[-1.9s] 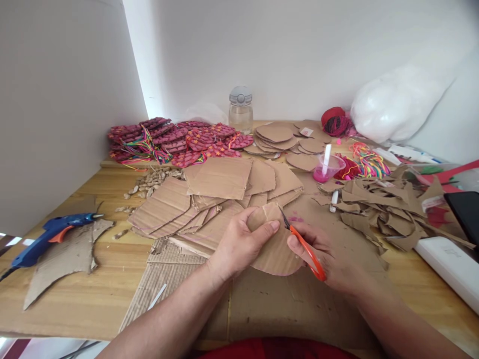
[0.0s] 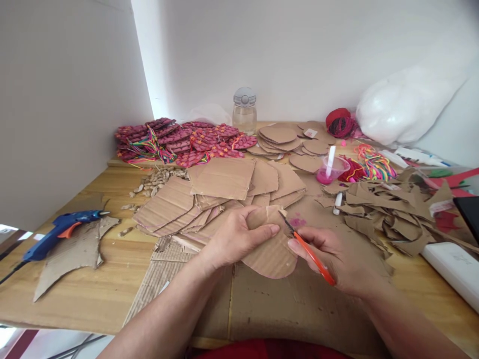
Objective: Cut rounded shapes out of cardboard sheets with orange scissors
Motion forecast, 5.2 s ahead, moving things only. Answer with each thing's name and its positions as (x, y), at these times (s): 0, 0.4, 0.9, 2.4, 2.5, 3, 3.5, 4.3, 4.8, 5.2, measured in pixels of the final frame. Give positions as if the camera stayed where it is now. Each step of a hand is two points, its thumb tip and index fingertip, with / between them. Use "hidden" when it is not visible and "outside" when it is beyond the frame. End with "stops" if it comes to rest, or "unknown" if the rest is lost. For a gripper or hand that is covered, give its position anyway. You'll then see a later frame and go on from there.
orange-handled scissors: (307, 249) (312, 241) (314, 240) (314, 242) (314, 242) (311, 244) (314, 246) stops
heart-shaped cardboard piece: (270, 243) (275, 228) (275, 227) (274, 226) (273, 226) (270, 226) (269, 229) (266, 229) (265, 234) (263, 234)
left hand: (281, 227)/(276, 222) (268, 208)/(263, 210) (280, 218)/(274, 209) (282, 218)/(276, 208) (283, 218)/(276, 209) (280, 221)/(275, 210) (280, 223)/(275, 211) (280, 224)/(275, 212) (279, 230)/(276, 220) (277, 230)/(274, 220)
right hand: (287, 244)/(312, 259) (294, 234)/(311, 251) (295, 231)/(311, 249) (296, 229)/(311, 252) (297, 229)/(312, 253) (292, 232)/(313, 254) (295, 232)/(313, 255) (295, 234)/(311, 257) (293, 235)/(309, 255) (294, 236)/(313, 257)

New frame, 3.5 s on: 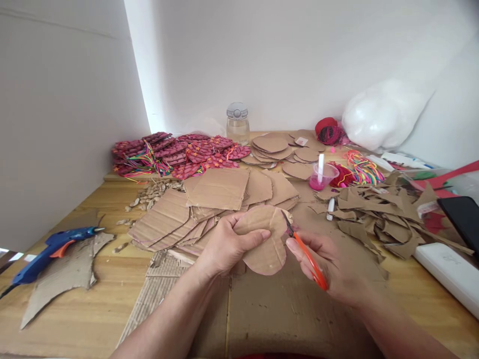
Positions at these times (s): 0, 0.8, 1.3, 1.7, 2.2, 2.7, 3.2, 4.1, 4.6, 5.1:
orange-handled scissors: (306, 253) (305, 254) (304, 255) (304, 256) (305, 260) (307, 261) (317, 269) (325, 282) (333, 290) (358, 256)
heart-shaped cardboard piece: (263, 238) (259, 238) (259, 243) (257, 243) (256, 248) (255, 248) (260, 261) (264, 271) (269, 278) (275, 275)
left hand: (272, 232)/(268, 219) (271, 233)/(268, 221) (271, 239)/(269, 229) (269, 239)/(267, 229) (266, 242)/(264, 236) (265, 245)/(263, 238) (271, 260)/(275, 248) (277, 274)/(284, 258) (282, 283)/(289, 268) (288, 279)/(289, 259)
right hand: (288, 240)/(306, 262) (287, 242)/(305, 265) (286, 243)/(303, 262) (286, 244)/(306, 264) (284, 246)/(305, 267) (283, 252)/(307, 272) (293, 262)/(316, 279) (304, 277)/(333, 298) (311, 283)/(345, 304) (335, 245)/(341, 267)

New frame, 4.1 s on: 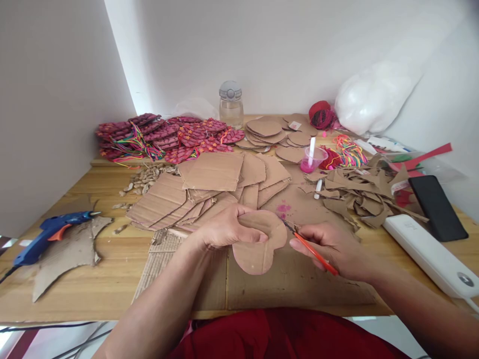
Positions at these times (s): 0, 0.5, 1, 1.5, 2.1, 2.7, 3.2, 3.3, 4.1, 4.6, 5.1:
orange-handled scissors: (309, 247) (315, 253) (337, 225) (336, 206) (311, 233) (327, 233) (315, 245) (311, 250) (309, 253) (309, 252) hidden
heart-shaped cardboard piece: (258, 240) (263, 246) (268, 243) (264, 224) (272, 225) (274, 213) (268, 208) (264, 204) stops
left hand: (269, 242)/(275, 230) (274, 249)/(280, 237) (278, 245)/(280, 230) (270, 213)/(267, 206) (261, 201)/(266, 186) (274, 219)/(273, 207) (274, 216)/(266, 195) (271, 211)/(262, 192) stops
right hand: (292, 245)/(315, 259) (298, 249)/(324, 262) (319, 217)/(323, 235) (329, 194)/(312, 205) (291, 228)/(294, 241) (308, 226)/(307, 239) unknown

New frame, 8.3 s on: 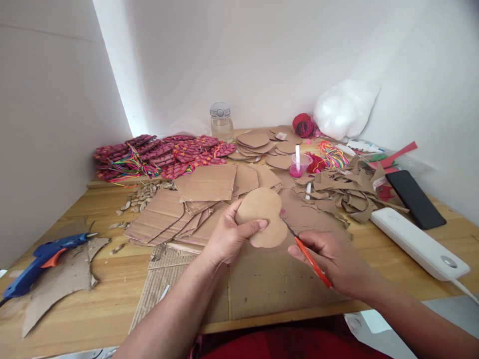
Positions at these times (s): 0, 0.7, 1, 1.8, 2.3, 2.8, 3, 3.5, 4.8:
orange-handled scissors: (308, 254) (307, 255) (307, 254) (326, 221) (311, 223) (295, 225) (300, 233) (303, 240) (300, 241)
heart-shaped cardboard piece: (262, 217) (262, 218) (262, 218) (259, 213) (258, 213) (254, 213) stops
left hand: (269, 224)/(259, 200) (268, 223)/(260, 201) (269, 222)/(260, 201) (266, 217)/(255, 197) (269, 219)/(256, 197) (263, 214)/(254, 199) (261, 214)/(251, 196) stops
right hand: (289, 249)/(313, 263) (292, 254)/(313, 261) (292, 253)/(316, 261) (306, 219)/(320, 239) unknown

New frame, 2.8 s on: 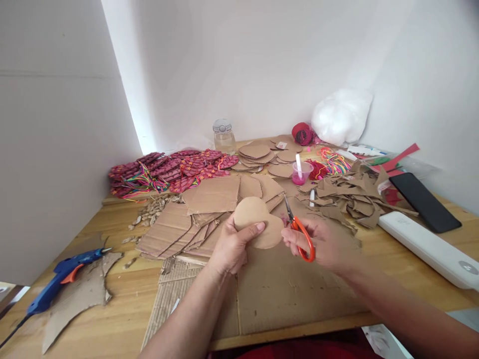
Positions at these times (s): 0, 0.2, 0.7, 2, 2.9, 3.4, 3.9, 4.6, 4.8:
orange-handled scissors: (299, 233) (305, 241) (308, 248) (305, 249) (309, 252) (311, 254) stops
right hand: (282, 232)/(296, 247) (284, 242)/(302, 250) (290, 241)/(306, 264) (285, 243)/(305, 264) unknown

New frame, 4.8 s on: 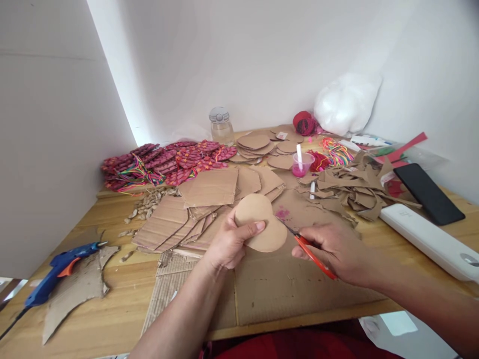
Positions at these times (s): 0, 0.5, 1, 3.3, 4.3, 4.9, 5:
orange-handled scissors: (310, 250) (314, 248) (310, 250) (297, 207) (294, 212) (287, 227) (290, 232)
left hand: (267, 224)/(259, 204) (267, 224)/(259, 201) (268, 225)/(261, 203) (257, 210)/(252, 199) (258, 210)/(252, 197) (251, 205)/(246, 211) (251, 205)/(246, 212)
right hand: (291, 249)/(312, 260) (295, 247)/(321, 253) (292, 247)/(320, 257) (277, 203)/(282, 214) (276, 207)/(284, 218) (271, 229)/(284, 235) (275, 237)/(291, 234)

